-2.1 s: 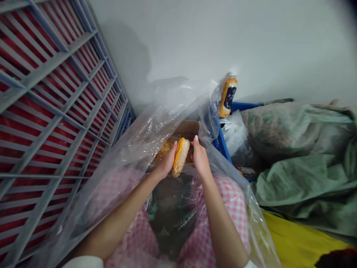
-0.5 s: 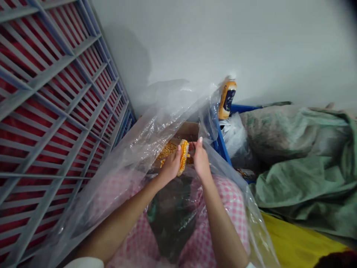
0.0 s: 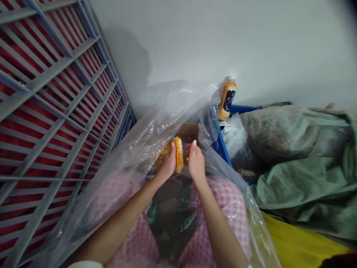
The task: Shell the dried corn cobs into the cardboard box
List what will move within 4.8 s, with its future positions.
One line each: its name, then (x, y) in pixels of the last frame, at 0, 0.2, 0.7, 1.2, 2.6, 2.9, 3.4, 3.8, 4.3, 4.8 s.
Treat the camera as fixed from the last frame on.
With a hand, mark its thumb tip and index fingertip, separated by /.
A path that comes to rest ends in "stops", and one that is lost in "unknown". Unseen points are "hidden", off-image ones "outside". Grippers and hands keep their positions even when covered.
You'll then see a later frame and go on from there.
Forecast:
partly shelled corn cob: (178, 155) (180, 153) (180, 159) (179, 156) hidden (183, 155) (185, 163) (190, 167) (186, 162) (178, 149)
left hand: (173, 144)/(180, 147) (179, 148)/(183, 152) (180, 150)/(184, 161) (178, 147)/(182, 157) unknown
right hand: (194, 142)/(183, 150) (186, 146)/(178, 153) (187, 148)/(182, 158) (195, 141)/(184, 155) (198, 140)/(185, 153) (192, 142)/(184, 150) (192, 145)/(186, 158) (206, 140)/(195, 156) (203, 138)/(189, 154) (203, 135)/(187, 149)

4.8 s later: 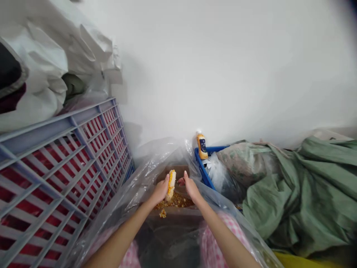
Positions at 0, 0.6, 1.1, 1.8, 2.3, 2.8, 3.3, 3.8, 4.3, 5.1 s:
left hand: (169, 174)/(174, 184) (167, 174)/(173, 181) (167, 171)/(171, 176) (167, 172)/(173, 178) unknown
right hand: (185, 171)/(178, 184) (175, 174)/(170, 184) (182, 173)/(180, 182) (170, 178)/(172, 179) (176, 176)/(177, 178) (181, 172)/(175, 178) (181, 174)/(174, 182) (183, 174)/(178, 184) (183, 170)/(174, 181) (178, 174)/(173, 185)

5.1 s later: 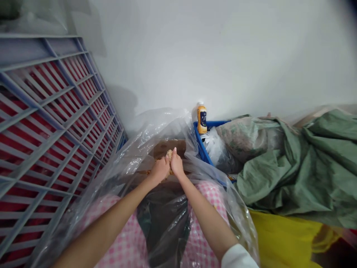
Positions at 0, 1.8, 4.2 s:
partly shelled corn cob: (170, 160) (172, 160) (166, 153)
left hand: (168, 157)/(169, 163) (169, 154)/(171, 161) (161, 147)/(166, 151)
right hand: (175, 148)/(169, 160) (181, 144)/(175, 156) (169, 148)/(170, 150)

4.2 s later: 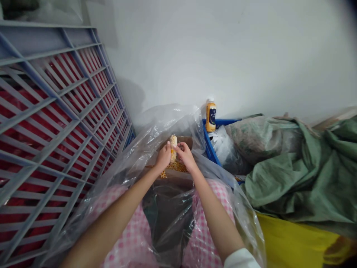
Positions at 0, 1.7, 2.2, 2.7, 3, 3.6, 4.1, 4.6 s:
partly shelled corn cob: (173, 148) hidden (174, 148) (180, 156) (185, 158) (188, 159) stops
right hand: (177, 144)/(177, 146) (168, 194)/(171, 192) (169, 183)/(173, 184) (187, 145)/(181, 155) (187, 147)/(186, 153) (191, 147)/(190, 150) (192, 147)/(193, 151) (195, 147)/(194, 151)

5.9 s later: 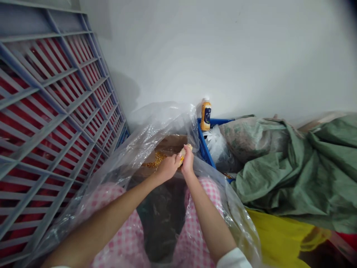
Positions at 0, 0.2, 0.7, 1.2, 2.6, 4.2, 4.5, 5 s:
partly shelled corn cob: (182, 156) (181, 157) (179, 157) (180, 156) (180, 157) hidden (182, 150) (178, 141)
left hand: (180, 155)/(179, 163) (174, 151)/(175, 159) (176, 150)/(178, 159) (176, 150)/(177, 162) (178, 153)/(178, 160) (172, 149)/(172, 156) (180, 154)/(177, 156) (171, 142)/(173, 153)

